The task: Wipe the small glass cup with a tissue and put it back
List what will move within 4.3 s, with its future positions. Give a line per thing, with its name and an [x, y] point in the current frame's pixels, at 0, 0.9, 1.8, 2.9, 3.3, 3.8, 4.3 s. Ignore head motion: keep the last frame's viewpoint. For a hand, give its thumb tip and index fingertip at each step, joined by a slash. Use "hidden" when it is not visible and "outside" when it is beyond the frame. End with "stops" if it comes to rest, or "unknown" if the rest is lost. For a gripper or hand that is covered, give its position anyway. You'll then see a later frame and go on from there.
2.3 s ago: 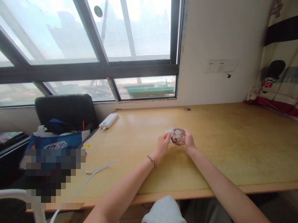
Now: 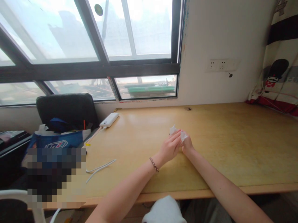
small glass cup: hidden [178, 135] [170, 132] [204, 116] [210, 117] stops
white tissue: [177, 133] [173, 137] [166, 136] [174, 140] [173, 138] [172, 138] [171, 136]
left hand: [181, 143]/[187, 138] [173, 134]/[177, 134] [164, 129]/[167, 129] [171, 137]/[173, 134] [170, 137]/[171, 132] [169, 135]/[172, 132] [170, 132]/[172, 131]

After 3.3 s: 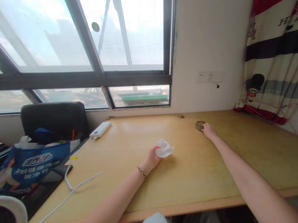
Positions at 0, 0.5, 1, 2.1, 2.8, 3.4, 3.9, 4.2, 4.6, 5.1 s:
white tissue: [164, 149] [163, 149] [163, 146] [167, 147] [168, 149] [169, 148] [169, 148] [170, 146] [170, 146] [172, 150]
left hand: [161, 147]/[163, 142] [161, 145]/[164, 142] [161, 143]/[164, 141] [165, 147]/[166, 147] [167, 148]/[167, 149] [167, 149]/[167, 147] [163, 149]/[166, 144] [161, 149]/[165, 148] [162, 151]/[163, 153] [165, 146]/[169, 145]
right hand: [202, 129]/[203, 127] [202, 129]/[202, 126] [169, 145]/[167, 144] [176, 140]/[175, 138] [174, 142]/[176, 143] [172, 147]/[171, 144] [176, 146]/[174, 144] [179, 139]/[174, 139] [176, 142]/[177, 138] [176, 143]/[176, 137]

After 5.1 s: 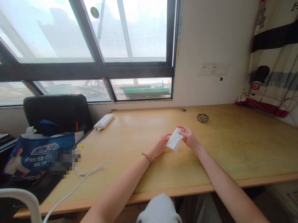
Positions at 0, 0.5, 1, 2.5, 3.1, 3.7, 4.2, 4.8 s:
white tissue: [175, 139] [176, 142] [171, 135] [177, 133] [172, 138] [170, 136] [173, 138] [178, 135]
left hand: [168, 135]/[172, 135] [174, 144]/[177, 139] [172, 142]/[174, 136] [174, 143]/[177, 146] [170, 136]/[173, 140] [168, 135]/[172, 137] [171, 138]/[174, 141] [167, 134]/[171, 135]
right hand: [180, 133]/[179, 127] [178, 131]/[177, 129] [183, 127]/[180, 126] [186, 125]/[180, 123] [180, 129]/[173, 127] [179, 131]/[171, 130] [181, 128]/[173, 128] [188, 124]/[177, 126]

